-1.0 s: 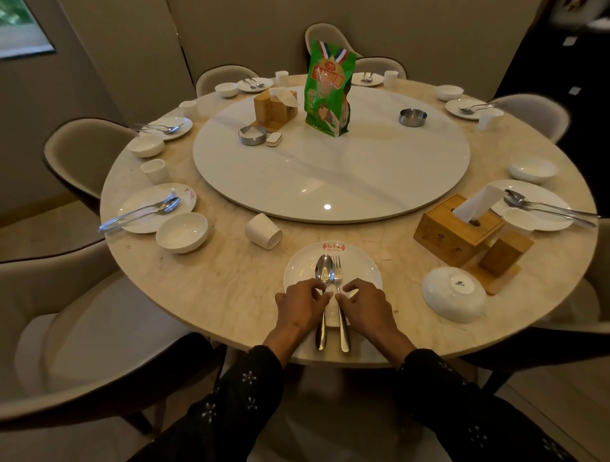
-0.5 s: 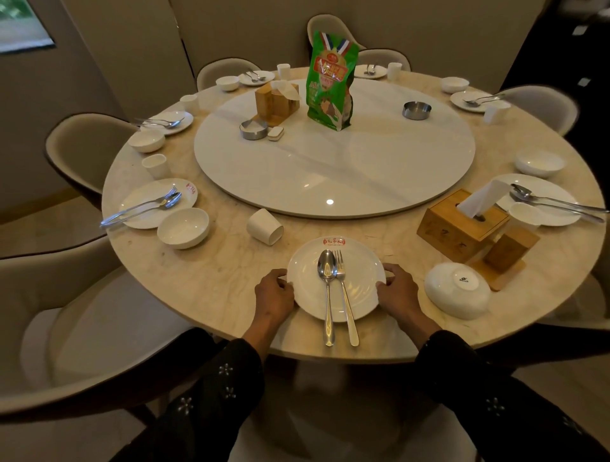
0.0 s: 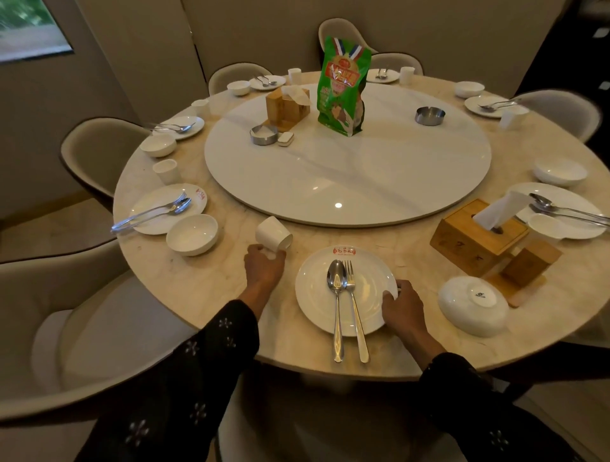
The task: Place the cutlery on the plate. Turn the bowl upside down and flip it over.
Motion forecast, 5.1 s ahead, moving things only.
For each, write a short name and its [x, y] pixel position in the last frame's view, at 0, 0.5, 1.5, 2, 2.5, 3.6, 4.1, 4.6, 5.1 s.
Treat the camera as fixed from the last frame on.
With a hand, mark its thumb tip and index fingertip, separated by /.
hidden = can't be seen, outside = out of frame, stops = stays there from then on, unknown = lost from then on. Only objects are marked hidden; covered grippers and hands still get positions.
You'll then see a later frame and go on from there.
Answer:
small white cup: [274, 234] [280, 235] [280, 257] stops
white bowl: [473, 305] [473, 305] [473, 305] [473, 305] [473, 305] [464, 298] [453, 287] [433, 284] [431, 279]
left hand: [285, 247]/[262, 245] [285, 226]/[275, 222] [278, 273]/[286, 237] [286, 282]/[287, 231] [375, 266]/[374, 242] [459, 274]/[433, 267] [424, 266]/[423, 270] [414, 284]/[398, 275] [421, 295]/[411, 296]
right hand: [387, 290]/[394, 281] [388, 293]/[395, 282] [387, 293]/[395, 281] [386, 290]/[394, 282] [453, 296]/[453, 293] [484, 274]/[475, 285] [474, 268]/[472, 260] [467, 279]/[453, 273] [464, 278]/[457, 268]

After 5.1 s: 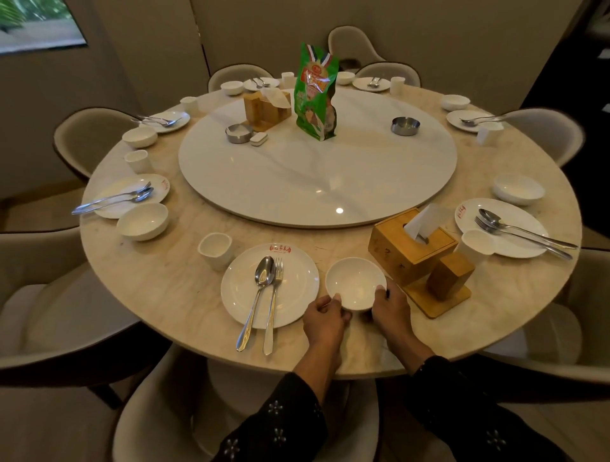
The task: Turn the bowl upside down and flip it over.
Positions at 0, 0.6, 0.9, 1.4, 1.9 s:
left hand: [337, 296]/[333, 297] [221, 285]/[213, 279] [230, 288]/[230, 272] stops
right hand: [381, 283]/[381, 273] [372, 290]/[380, 287] [374, 299]/[380, 295] stops

